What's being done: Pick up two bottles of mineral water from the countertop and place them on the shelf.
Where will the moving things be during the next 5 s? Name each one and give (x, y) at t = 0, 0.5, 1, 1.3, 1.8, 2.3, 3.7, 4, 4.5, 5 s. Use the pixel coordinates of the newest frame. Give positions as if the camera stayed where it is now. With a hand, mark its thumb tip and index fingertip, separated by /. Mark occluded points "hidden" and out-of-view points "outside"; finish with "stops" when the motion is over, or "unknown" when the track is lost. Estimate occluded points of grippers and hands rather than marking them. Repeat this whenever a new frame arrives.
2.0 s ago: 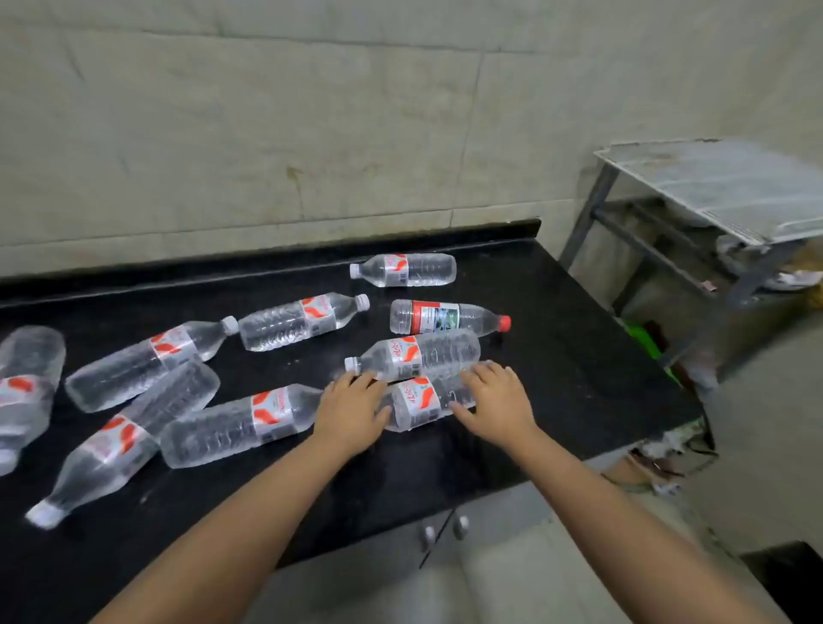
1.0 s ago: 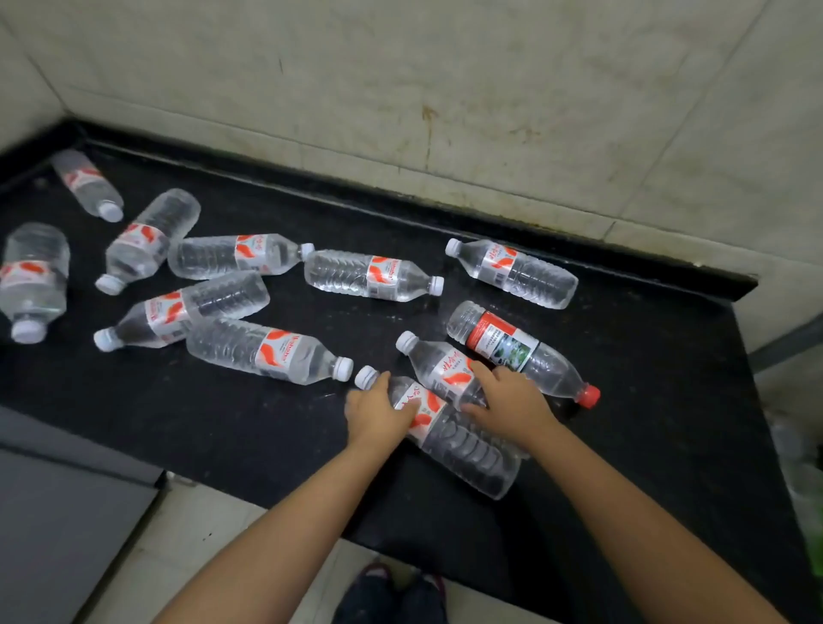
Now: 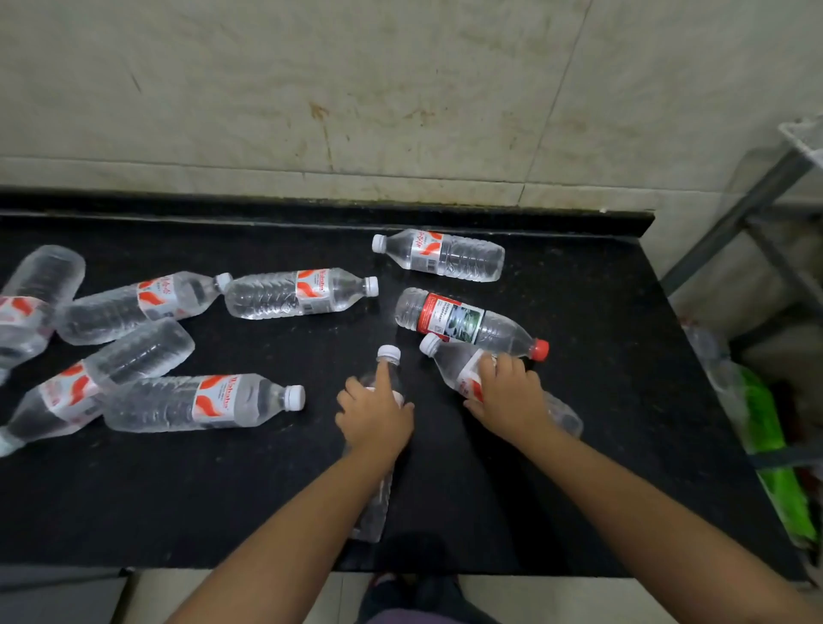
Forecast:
white-capped water bottle: (377, 444) (372, 441) (744, 269) outside outside outside outside outside outside outside
white-capped water bottle: (499, 386) (502, 388) outside outside outside outside outside outside outside outside
left hand: (409, 401)/(379, 357) (407, 393)/(385, 344) outside outside outside outside outside outside outside outside
right hand: (461, 397)/(482, 355) (464, 386)/(466, 333) outside outside outside outside outside outside outside outside

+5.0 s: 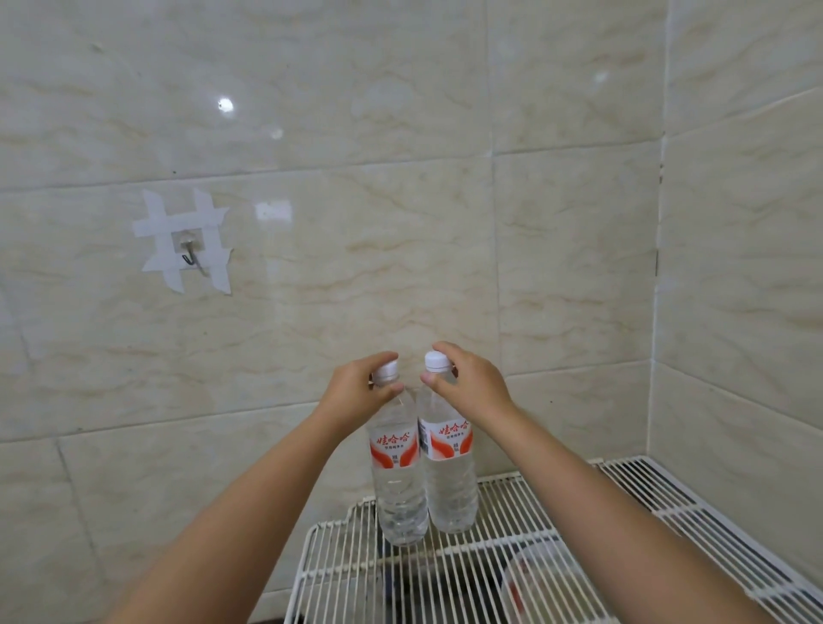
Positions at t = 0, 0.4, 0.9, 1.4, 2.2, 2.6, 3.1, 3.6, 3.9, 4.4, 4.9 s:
white-capped water bottle: (396, 457) (396, 456) (400, 474) stops
left hand: (401, 384)/(394, 351) (387, 386)/(367, 347) outside/(50, 612) unknown
right hand: (419, 371)/(429, 341) (423, 390)/(441, 340) (170, 574)/(182, 528) outside outside outside outside outside outside outside outside

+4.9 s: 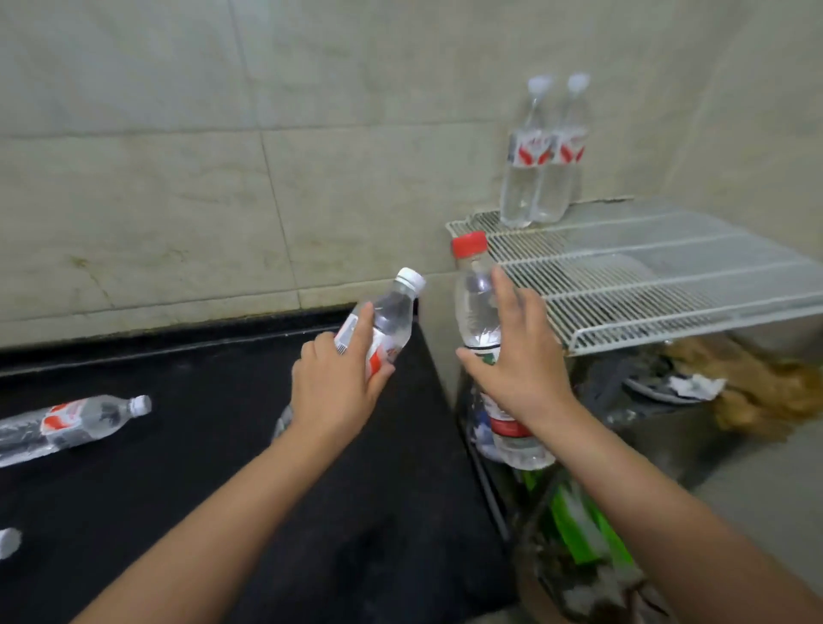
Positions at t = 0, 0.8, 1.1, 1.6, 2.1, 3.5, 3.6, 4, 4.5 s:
white-capped water bottle: (354, 358) (582, 149) (570, 161) (594, 167) (600, 166) (602, 154) (601, 154) stops
red-capped water bottle: (499, 354) (691, 149) (649, 170) (659, 164) (668, 165) (652, 152) (644, 151) (630, 147) (628, 149)
left hand: (388, 355)/(360, 295) (604, 133)/(563, 86) (587, 150)/(541, 132) (607, 168)/(590, 128) (612, 111)/(578, 81) (617, 99)/(615, 77) (617, 96)/(612, 76) (609, 93)/(596, 83) (606, 94)/(598, 83)
right hand: (456, 349)/(492, 260) (660, 142)/(736, 62) (632, 158)/(675, 114) (638, 164)/(688, 110) (669, 103)/(672, 66) (650, 96)/(651, 90) (646, 94)/(647, 90) (626, 94)/(627, 91) (622, 95)/(622, 90)

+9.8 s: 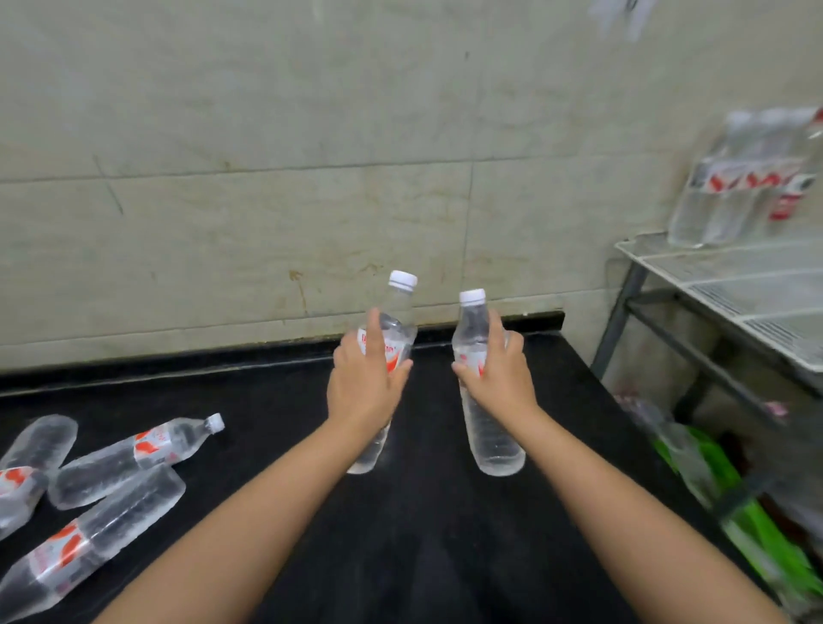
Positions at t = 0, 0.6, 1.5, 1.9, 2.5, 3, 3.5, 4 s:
white-capped water bottle: (486, 386) outside (812, 186) (799, 193) (820, 195) outside (799, 192) (808, 189)
white-capped water bottle: (382, 373) (729, 218) (751, 185) (742, 195) (755, 198) (759, 201) (761, 194) (754, 193)
left hand: (406, 355)/(367, 303) (767, 206)/(730, 140) (775, 174)/(741, 143) (761, 193)/(756, 156) (778, 133)/(760, 120) (790, 138)/(765, 118) (793, 132)/(764, 119) (782, 129)/(755, 111)
right hand: (452, 360)/(492, 306) outside (795, 170)/outside (791, 181)/outside outside/(802, 124) outside/(809, 126) (803, 127)/(806, 122) (808, 135)/(801, 131)

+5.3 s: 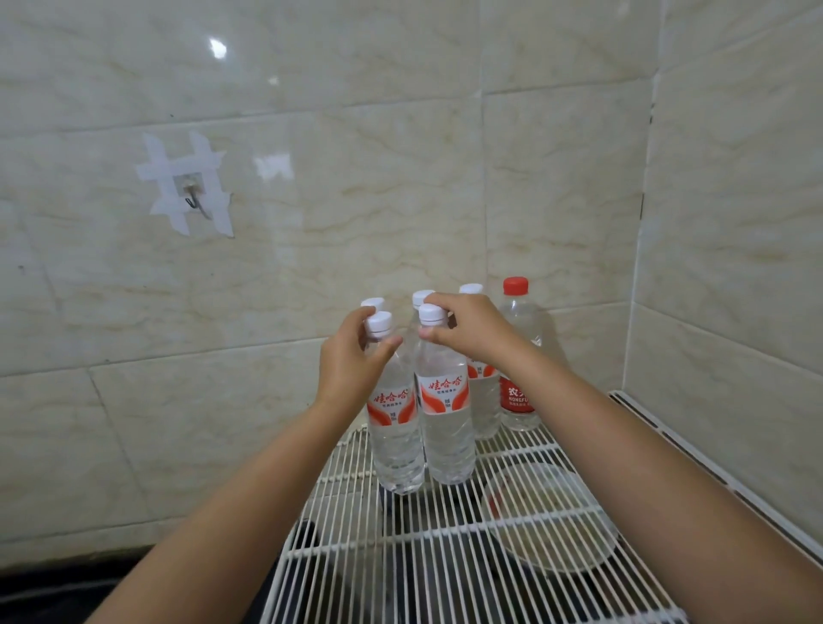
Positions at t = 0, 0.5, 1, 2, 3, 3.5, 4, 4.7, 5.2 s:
left hand: (399, 335)/(376, 306) (328, 352)/(319, 320) outside unknown
right hand: (415, 330)/(416, 305) (407, 341)/(408, 302) outside outside outside outside outside outside unknown

